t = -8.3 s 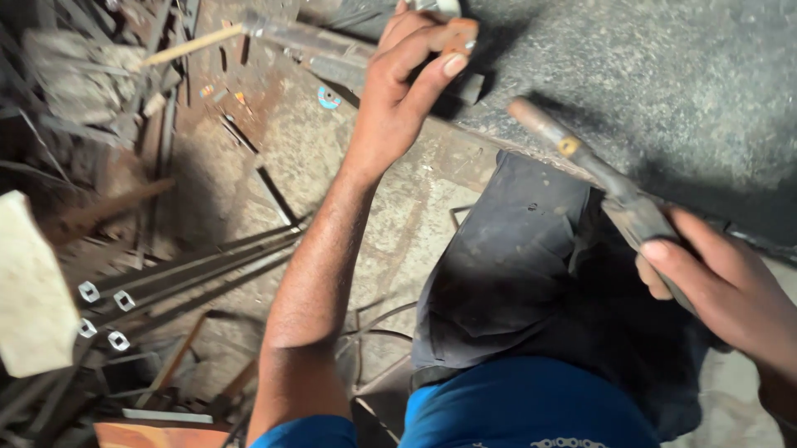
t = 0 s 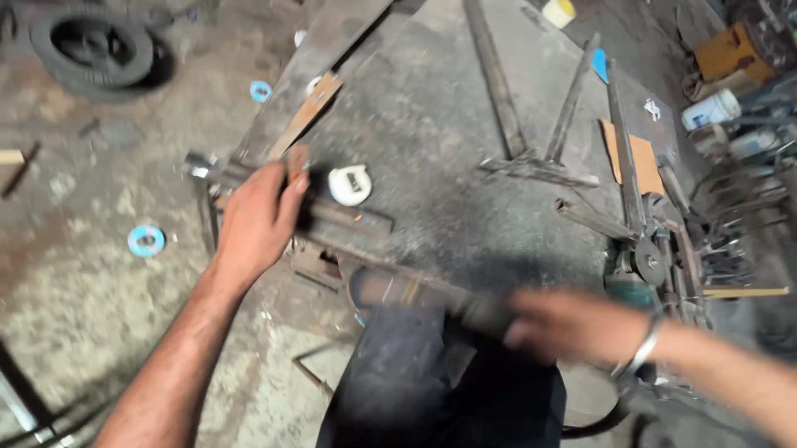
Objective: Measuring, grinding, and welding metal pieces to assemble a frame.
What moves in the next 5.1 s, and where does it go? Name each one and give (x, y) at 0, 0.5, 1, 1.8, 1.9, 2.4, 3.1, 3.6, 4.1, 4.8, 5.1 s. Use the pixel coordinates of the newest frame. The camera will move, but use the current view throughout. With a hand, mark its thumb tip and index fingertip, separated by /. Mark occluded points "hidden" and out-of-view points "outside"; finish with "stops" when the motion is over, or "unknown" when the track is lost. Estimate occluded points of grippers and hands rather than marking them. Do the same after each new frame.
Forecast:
welding torch: (479, 312) hidden hidden hidden hidden hidden (318, 408) stops
rusty metal strip with holes: (296, 161) (233, 149) (189, 153) (197, 157) (203, 156) (204, 149) (180, 103) (168, 131) (413, 210) (494, 174) (510, 196)
welded square-tube frame: (529, 168) (529, 168) (529, 168) (529, 168) (529, 168) (529, 168) (529, 168) (529, 168) (529, 168) (529, 168) (520, 187)
left hand: (306, 184)/(288, 186) (249, 165)/(234, 175) (201, 160)/(193, 175) (206, 166)/(200, 174) (213, 168)/(207, 176) (218, 160)/(204, 171) (188, 113)/(197, 125) (175, 132)/(173, 153) (430, 213)/(410, 225) (502, 181)/(501, 166) (513, 197)/(511, 183)

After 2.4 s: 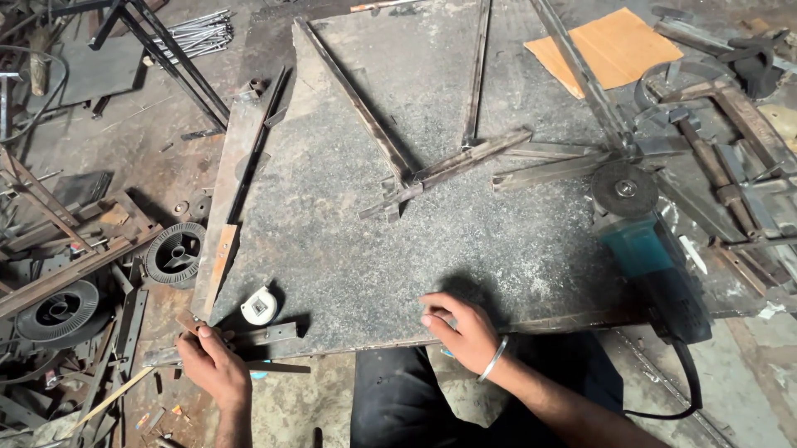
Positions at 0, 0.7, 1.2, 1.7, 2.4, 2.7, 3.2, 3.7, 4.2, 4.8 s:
rusty metal strip with holes: (193, 325) (169, 309) (161, 335) (331, 280) (399, 190) (466, 174) (451, 188) (436, 203) (416, 243) (422, 261)
welded square-tube frame: (426, 178) (426, 178) (426, 178) (426, 178) (426, 178) (467, 160) (457, 159) (436, 184) (413, 221) (414, 239)
left hand: (201, 327)/(207, 333) (174, 312)/(189, 310) (161, 335)/(175, 342) (348, 272)/(341, 290) (415, 187)/(405, 175) (467, 174)/(461, 160) (439, 165)/(435, 169) (426, 201)/(415, 194) (414, 247)/(396, 231) (419, 266)/(401, 248)
right hand: (424, 321)/(422, 304) (435, 299)/(430, 287) (449, 293)/(444, 283) (440, 314)/(434, 304) (438, 317)/(435, 307) (434, 319)/(431, 308) (435, 317)/(435, 305) (442, 312)/(439, 298) (465, 252)/(469, 224) (432, 207)/(451, 168)

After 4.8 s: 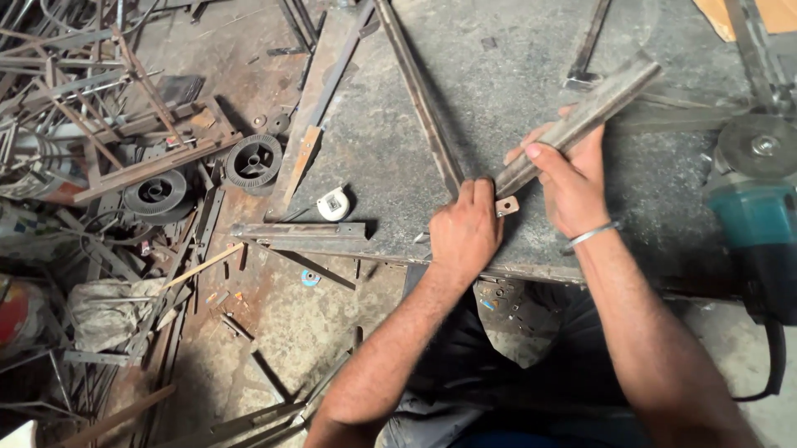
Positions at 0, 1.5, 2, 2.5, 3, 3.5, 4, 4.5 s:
rusty metal strip with holes: (506, 207) hidden (380, 227) (510, 219) (532, 219) (528, 229) (521, 221) hidden
welded square-tube frame: (504, 182) hidden (399, 191) (544, 165) (526, 195) (511, 202) (497, 199) (435, 142)
right hand: (535, 149)/(567, 108) outside outside outside (570, 113)/(571, 115) (529, 138)/(534, 141) (493, 121)/(507, 124) (407, 86)/(422, 77)

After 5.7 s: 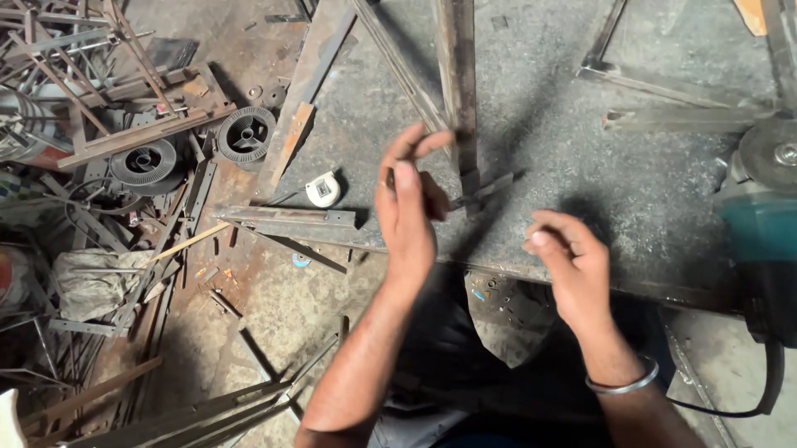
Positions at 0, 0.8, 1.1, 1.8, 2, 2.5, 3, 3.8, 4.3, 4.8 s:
small silver metal plate: hidden hidden hidden hidden outside (606, 260) (612, 273) hidden hidden hidden
teal angle grinder: (762, 233) (762, 233) (762, 233) (762, 233) (762, 233) (762, 233) (711, 204) outside outside outside
left hand: (398, 160)/(411, 126) (405, 216)/(414, 201) unknown
right hand: (539, 234)/(536, 214) (663, 230)/(689, 217) outside outside outside (755, 261)/(790, 257) (667, 222)/(734, 213) outside/(795, 352) outside/(787, 371) outside

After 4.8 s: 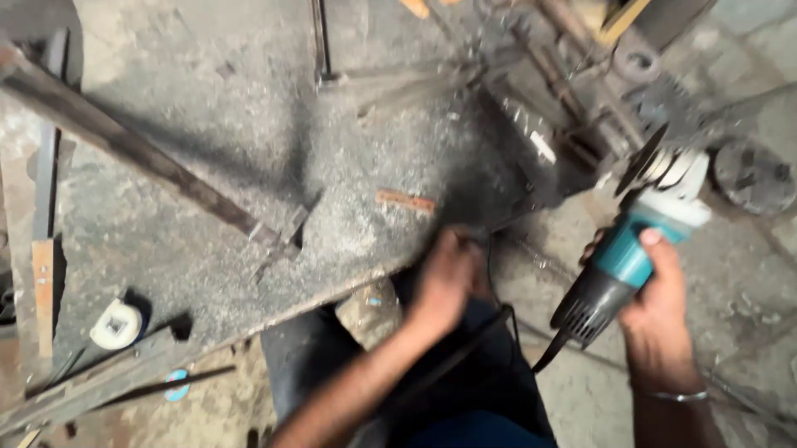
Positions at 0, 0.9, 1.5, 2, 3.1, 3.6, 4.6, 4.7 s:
small silver metal plate: hidden (438, 201) (432, 190) (425, 189) (417, 188) (381, 197) (423, 217) (418, 217)
teal angle grinder: (629, 254) (546, 231) (536, 240) (533, 243) (540, 254) (537, 254) (522, 241) (524, 237)
left hand: (479, 262)/(481, 242) (435, 206)/(436, 205) (435, 194)/(435, 192) (428, 195)/(432, 195) (400, 192)/(403, 189) (375, 182)/(385, 187) (421, 225)/(420, 209) (413, 224)/(414, 207)
right hand: (643, 238)/(614, 222) (499, 251)/(542, 198) (492, 257)/(532, 213) (490, 258)/(533, 214) (500, 281)/(524, 218) (508, 279)/(524, 229) (486, 266)/(515, 213) (491, 264)/(516, 214)

